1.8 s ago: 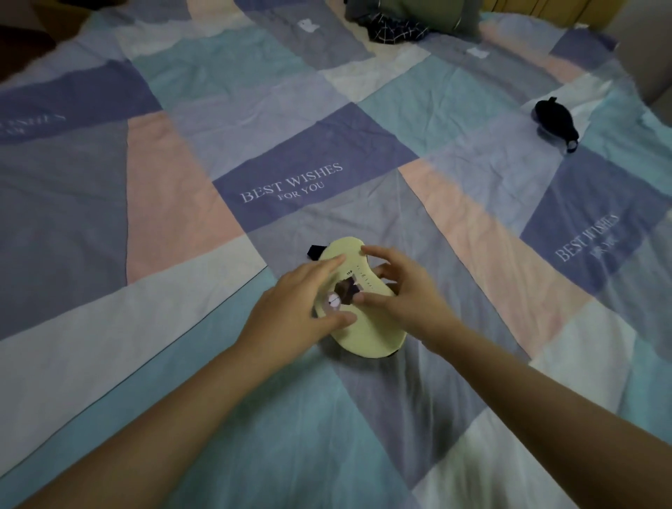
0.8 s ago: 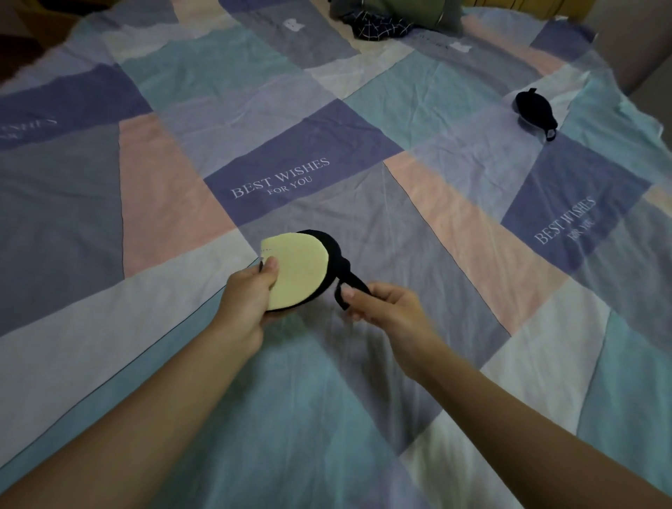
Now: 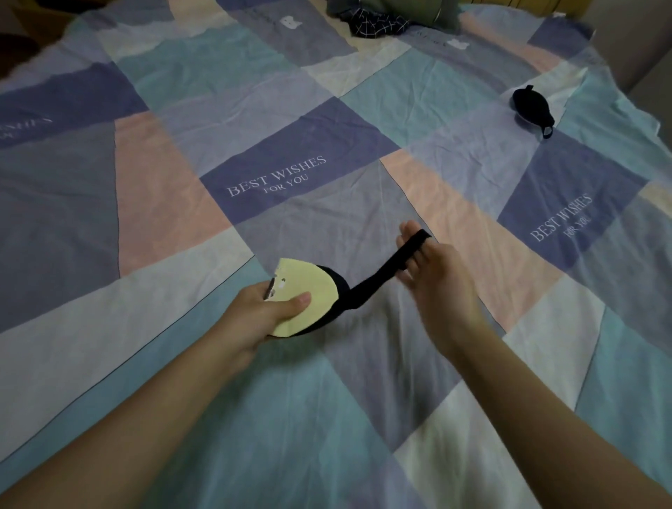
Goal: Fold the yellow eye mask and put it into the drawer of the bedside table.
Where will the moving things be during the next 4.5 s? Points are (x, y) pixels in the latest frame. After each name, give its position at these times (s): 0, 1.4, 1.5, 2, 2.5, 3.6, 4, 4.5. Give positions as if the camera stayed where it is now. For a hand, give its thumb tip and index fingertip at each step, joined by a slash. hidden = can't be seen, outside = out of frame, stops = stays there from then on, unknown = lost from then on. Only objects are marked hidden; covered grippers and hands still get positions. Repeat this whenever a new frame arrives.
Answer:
yellow eye mask: (307, 297) (322, 293) (326, 291) (336, 315) (334, 276) (369, 383) (363, 355) (367, 368)
left hand: (311, 295)/(307, 289) (323, 286)/(323, 283) (324, 281)/(325, 281) (343, 283)/(337, 282) (336, 284)/(345, 284) (383, 373)/(371, 355) (374, 332)/(359, 313) (385, 355)/(369, 314)
right hand: (423, 243)/(400, 224) (393, 284)/(400, 263) (360, 317)/(389, 266) (342, 333)/(369, 264) (376, 302)/(409, 278) (384, 328)/(378, 302) (383, 315)/(385, 311) (351, 316)/(359, 310)

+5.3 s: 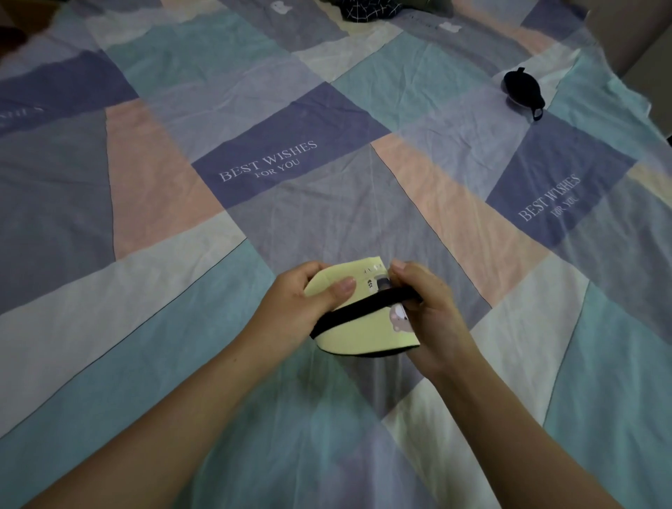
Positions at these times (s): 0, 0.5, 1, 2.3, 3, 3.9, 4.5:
yellow eye mask: (360, 307) (331, 284) (337, 227) hidden hidden hidden outside
left hand: (354, 278)/(351, 282) (334, 271)/(318, 259) (116, 245)/(118, 107) unknown
right hand: (389, 264)/(410, 289) (365, 295)/(353, 286) (412, 208)/(395, 163) unknown

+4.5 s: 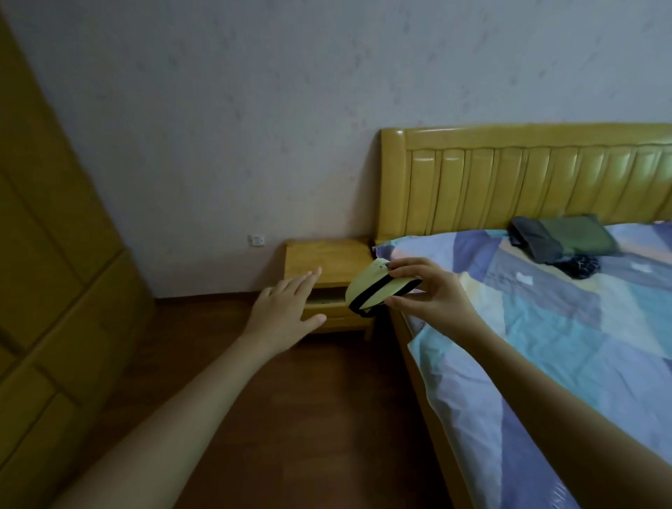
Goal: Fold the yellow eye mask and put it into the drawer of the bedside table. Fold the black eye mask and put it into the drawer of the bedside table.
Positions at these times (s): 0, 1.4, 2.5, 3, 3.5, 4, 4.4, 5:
yellow eye mask: (375, 288) (316, 296) (323, 305) (321, 306) (317, 304) (317, 304) (317, 304) hidden
left hand: (327, 312)/(318, 262) (315, 299)/(308, 284) (313, 319)/(314, 288) (314, 317)/(314, 286) (317, 317)/(323, 286) (344, 273)/(339, 250) (389, 194)/(389, 167) (472, 205)/(508, 143)
right hand: (387, 301)/(388, 274) (320, 295)/(319, 292) (327, 306)/(323, 304) (323, 307)/(321, 303) (331, 304)/(332, 290) (350, 282)/(353, 264) (399, 196)/(409, 175) (511, 222)/(565, 170)

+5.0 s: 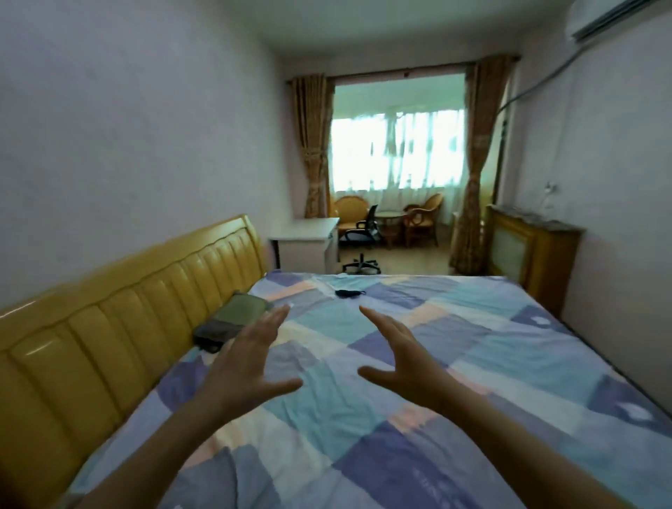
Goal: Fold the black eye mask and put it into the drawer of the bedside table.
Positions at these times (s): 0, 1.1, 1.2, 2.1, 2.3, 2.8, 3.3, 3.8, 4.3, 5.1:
left hand: (307, 382)/(288, 303) outside outside outside outside (638, 219)/(628, 197) (570, 207)/(564, 190) (515, 200)/(507, 189) (477, 196)/(470, 188) (442, 204)/(436, 197)
right hand: (356, 368)/(360, 303) outside outside outside outside (652, 211)/(643, 197) (586, 203)/(580, 193) (523, 196)/(517, 189) (482, 192)/(476, 187) (435, 201)/(430, 198)

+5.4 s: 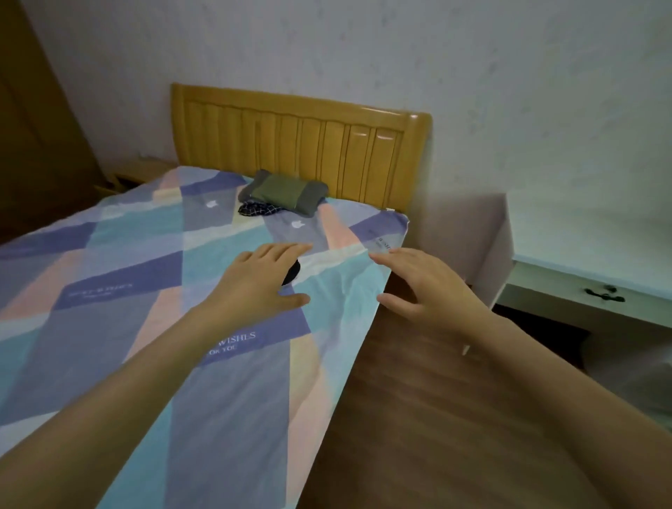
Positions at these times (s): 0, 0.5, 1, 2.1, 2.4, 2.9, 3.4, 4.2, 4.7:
black and purple eye mask: (291, 272) (291, 272) (291, 272) (286, 269) (289, 268) (291, 264) (294, 269) (278, 255) (273, 257)
left hand: (310, 292)/(310, 237) (325, 238)/(315, 211) (295, 246)/(282, 232) (281, 277)/(279, 275) (286, 275)/(285, 271) (282, 256)/(271, 251) (282, 256)/(273, 253) (278, 254)/(277, 256) (270, 257)/(270, 261)
right hand: (375, 293)/(369, 253) (354, 223)/(345, 208) (309, 236)/(298, 228) (293, 271)/(281, 265) (302, 268)/(287, 267) (293, 274)/(292, 276) (296, 265)/(301, 267) (293, 256)/(290, 244) (290, 251)/(288, 252)

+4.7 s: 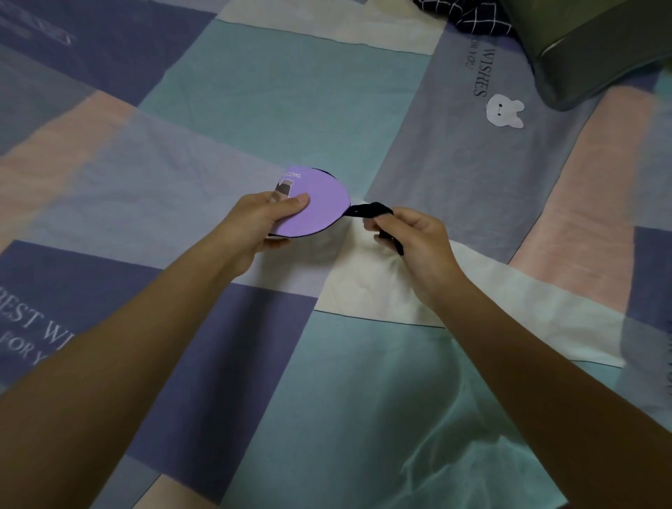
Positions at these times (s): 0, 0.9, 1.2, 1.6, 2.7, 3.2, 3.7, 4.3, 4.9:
black and purple eye mask: (311, 203) (298, 223) (308, 224) (322, 207) (353, 242) (358, 237) (344, 257) (340, 229) (225, 112)
left hand: (307, 194)/(295, 208) (290, 218)/(276, 232) (305, 223)/(294, 234) (315, 210)/(311, 210) (342, 230)/(340, 229) (367, 269)/(355, 209) (352, 244)/(354, 240) (325, 226)/(320, 217) (195, 111)/(203, 96)
right hand: (375, 217)/(368, 215) (439, 188)/(417, 158) (433, 222)/(442, 176) (387, 217)/(397, 198) (350, 244)/(362, 221) (360, 238)/(361, 221) (357, 235)/(353, 232) (365, 229)/(366, 220) (224, 227)/(193, 8)

